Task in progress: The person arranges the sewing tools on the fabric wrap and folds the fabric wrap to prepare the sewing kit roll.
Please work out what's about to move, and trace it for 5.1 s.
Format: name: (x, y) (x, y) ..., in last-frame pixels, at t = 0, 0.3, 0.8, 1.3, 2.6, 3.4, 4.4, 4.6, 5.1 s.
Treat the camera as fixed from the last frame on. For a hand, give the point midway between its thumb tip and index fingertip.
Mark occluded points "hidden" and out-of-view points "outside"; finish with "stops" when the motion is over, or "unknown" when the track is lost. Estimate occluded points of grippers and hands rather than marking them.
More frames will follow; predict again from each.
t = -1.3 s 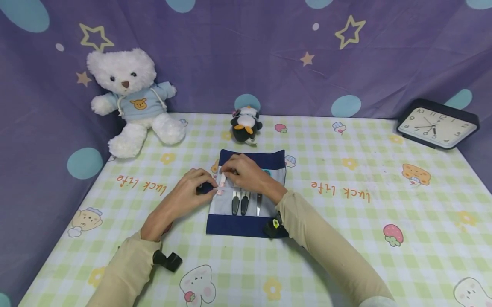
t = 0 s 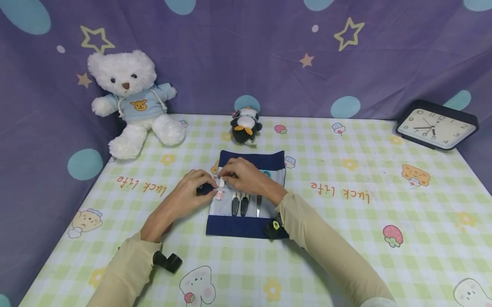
navy fabric tool wrap: (248, 197) (248, 197) (248, 197) (248, 197) (249, 195) (253, 197) (265, 193) stops
pink and white seam ripper: (221, 189) (220, 189) (221, 189) (221, 189) (221, 189) (233, 176) (266, 166) stops
left hand: (212, 190) (211, 190) (212, 190) (209, 188) (202, 234) (196, 202) (218, 160) (217, 162) (232, 217)
right hand: (215, 178) (215, 178) (216, 178) (228, 169) (275, 152) (295, 179) (301, 224) (301, 224) (295, 230)

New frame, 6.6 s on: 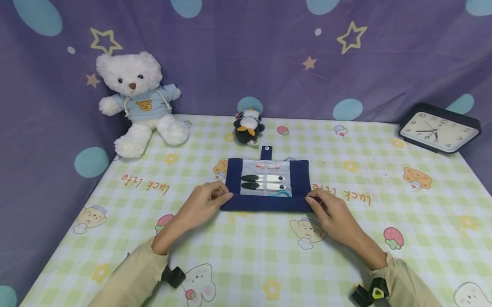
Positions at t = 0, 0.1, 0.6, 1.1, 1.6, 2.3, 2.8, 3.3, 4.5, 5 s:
navy fabric tool wrap: (268, 186) (267, 186) (267, 186) (268, 186) (268, 184) (268, 179) stops
left hand: (225, 197) (226, 196) (227, 196) (229, 203) (228, 203) (225, 183) (226, 173) (223, 177) (223, 171) (222, 172)
right hand: (301, 199) (300, 198) (296, 203) (292, 207) (293, 204) (295, 189) (294, 176) (293, 173) stops

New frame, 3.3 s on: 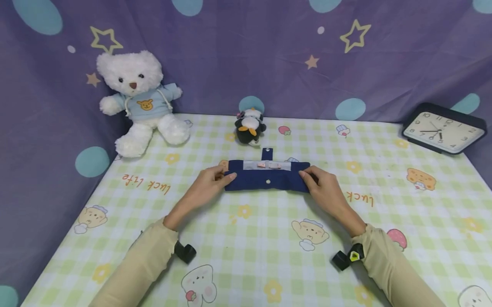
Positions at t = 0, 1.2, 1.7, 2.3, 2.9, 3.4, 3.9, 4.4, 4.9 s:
right hand: (294, 174) (296, 173) (296, 172) (290, 164) (265, 148) (263, 147) (260, 155) (261, 172) (261, 179)

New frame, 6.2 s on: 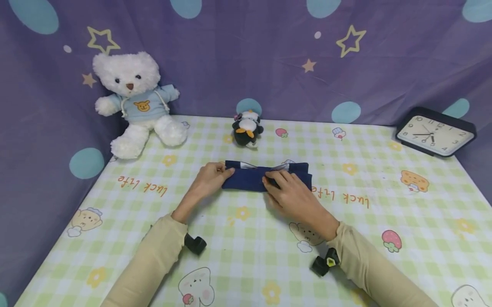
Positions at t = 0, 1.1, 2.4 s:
right hand: (258, 186) (303, 179) (304, 181)

